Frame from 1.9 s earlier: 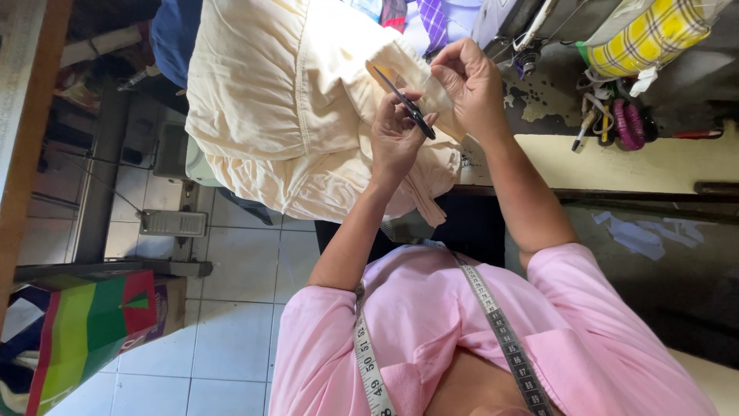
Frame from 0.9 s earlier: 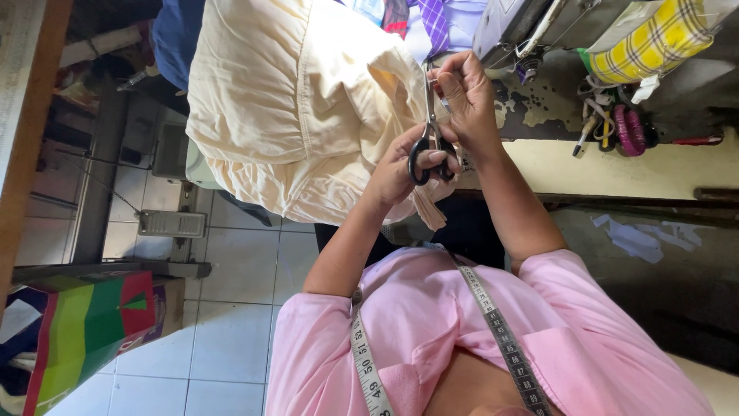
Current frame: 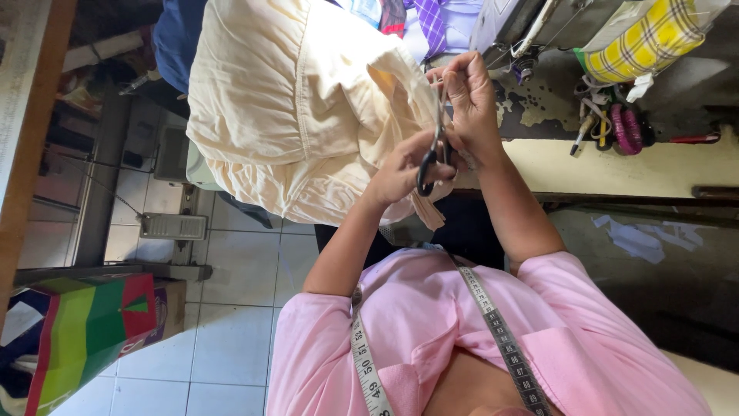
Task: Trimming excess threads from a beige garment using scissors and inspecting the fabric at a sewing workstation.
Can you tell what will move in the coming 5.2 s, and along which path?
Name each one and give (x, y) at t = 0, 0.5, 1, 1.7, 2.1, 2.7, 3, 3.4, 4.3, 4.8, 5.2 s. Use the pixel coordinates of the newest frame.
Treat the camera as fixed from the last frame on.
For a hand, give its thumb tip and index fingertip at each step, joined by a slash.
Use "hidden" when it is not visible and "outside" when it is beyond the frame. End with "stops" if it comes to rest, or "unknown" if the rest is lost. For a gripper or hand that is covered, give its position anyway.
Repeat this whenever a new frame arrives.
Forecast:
black-handled scissors: (439, 136) (467, 201) (528, 143) (532, 136) (535, 131) stops
left hand: (452, 173)/(461, 149) (469, 235)/(481, 206) (505, 175)/(517, 145) (467, 170)/(454, 170) (390, 98)/(422, 92) (421, 74)/(442, 58) (389, 53)/(408, 37) (425, 82)/(444, 63) (365, 58)/(389, 50) (340, 32)/(350, 34) (383, 64)/(370, 71)
right hand: (447, 75)/(443, 77) (426, 81)/(428, 86) (506, 173)/(519, 140) (461, 103)/(455, 75) (417, 104)/(411, 103) (421, 123)/(419, 126) (441, 134)/(428, 132) (445, 123)/(437, 113) (400, 88)/(413, 106) (395, 96)/(396, 90) (395, 79)/(394, 82)

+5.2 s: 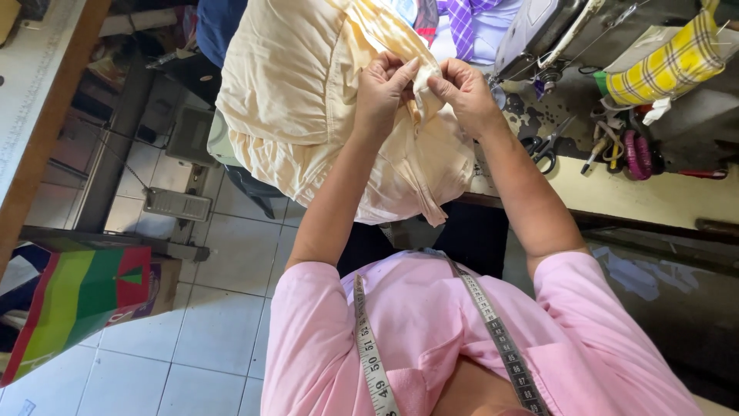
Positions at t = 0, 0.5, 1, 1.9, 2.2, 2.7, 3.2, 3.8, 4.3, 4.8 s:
left hand: (418, 61)/(403, 67) (411, 69)/(410, 75) (418, 54)/(412, 73) (404, 30)/(407, 42) (420, 45)/(428, 47) (475, 94)/(474, 88) (419, 47)/(431, 54) (410, 79)/(419, 63) (407, 81)/(413, 65) (436, 131)/(436, 130)
right hand: (427, 76)/(426, 80) (436, 45)/(435, 52) (419, 78)/(421, 76) (439, 105)/(430, 94) (455, 140)/(453, 124) (461, 129)/(479, 136) (476, 99)/(472, 100) (435, 53)/(441, 41) (410, 154)/(423, 148) (445, 116)/(448, 113)

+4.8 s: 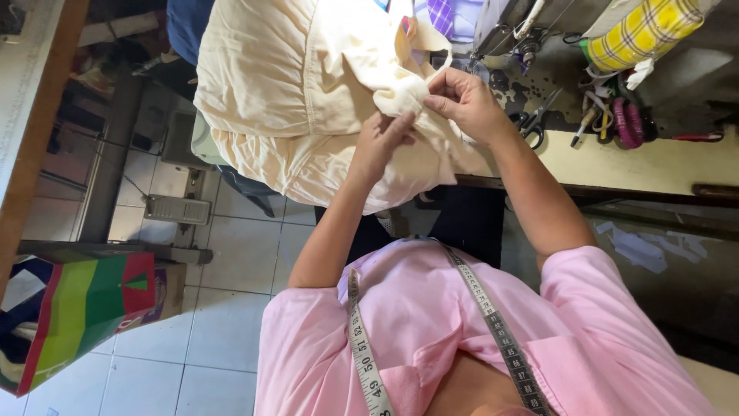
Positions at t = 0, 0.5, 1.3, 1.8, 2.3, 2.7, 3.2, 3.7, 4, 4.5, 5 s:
left hand: (414, 114)/(416, 114) (410, 99)/(413, 89) (391, 50)/(395, 48) (403, 62)/(405, 58) (378, 76)/(370, 71) (372, 79)/(380, 49) (410, 48)/(409, 19) (400, 50)/(394, 2) (420, 70)/(425, 61) (405, 61)/(407, 54) (399, 59)/(407, 62)
right hand: (423, 98)/(425, 95) (427, 62)/(431, 65) (447, 88)/(442, 93) (440, 73)/(440, 75) (465, 96)/(467, 95) (447, 85)/(449, 87) (431, 67)/(440, 60) (421, 87)/(435, 53) (421, 59)/(427, 47) (418, 59)/(413, 44) (424, 69)/(418, 58)

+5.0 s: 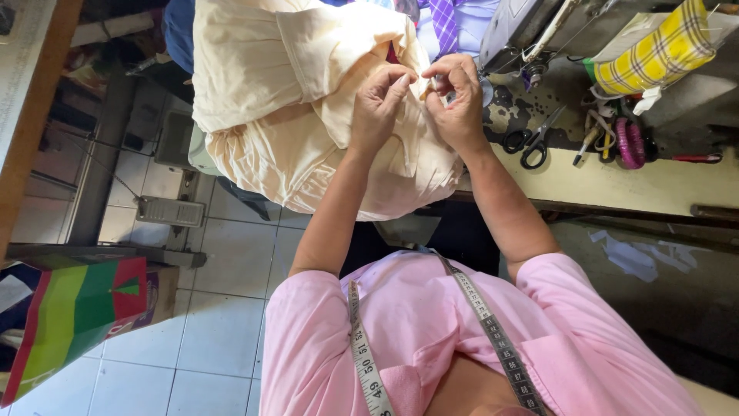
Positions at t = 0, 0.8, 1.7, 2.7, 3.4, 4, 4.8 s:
black-handled scissors: (538, 136) (538, 136) (538, 136) (538, 136) (538, 136) (538, 136) (554, 126)
beige garment: (323, 109) (326, 108) (325, 106) (326, 112) (334, 121) (339, 128) (337, 113)
left hand: (407, 78)/(415, 81) (419, 86)/(405, 75) (417, 96)/(413, 85) (416, 89)/(408, 83) (421, 87)/(418, 89) (417, 92)/(416, 87) (535, 131)/(537, 131)
right hand: (432, 87)/(427, 77) (423, 87)/(428, 86) (426, 87)/(427, 88) (432, 83)/(431, 86) (425, 85)/(429, 87) stops

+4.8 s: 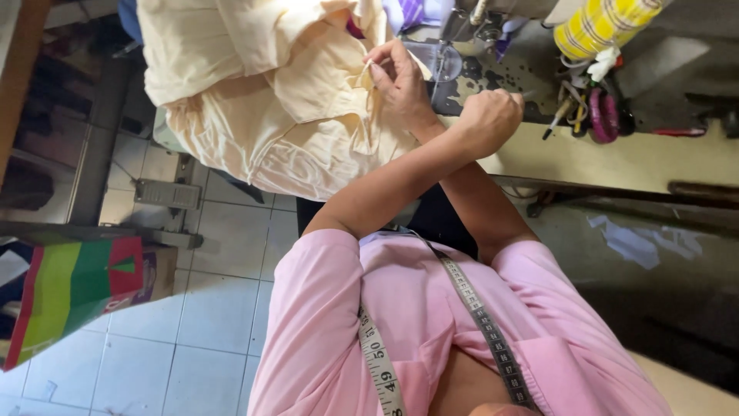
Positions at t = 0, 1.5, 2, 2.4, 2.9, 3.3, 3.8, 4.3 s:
black-handled scissors: (517, 102) (262, 123) stops
left hand: (503, 108)/(506, 108) (369, 79)/(340, 38) (356, 66)/(336, 42) (355, 68)/(334, 41) (351, 66)/(328, 38) (353, 66)/(332, 42) (350, 65)/(330, 45) (358, 66)/(357, 71)
right hand: (371, 64)/(369, 64) (354, 69)/(357, 59) (360, 59)/(358, 58) (357, 53)/(363, 56) (355, 52)/(357, 51) (358, 52)/(359, 55) (376, 41)/(372, 43) (356, 59)/(359, 58)

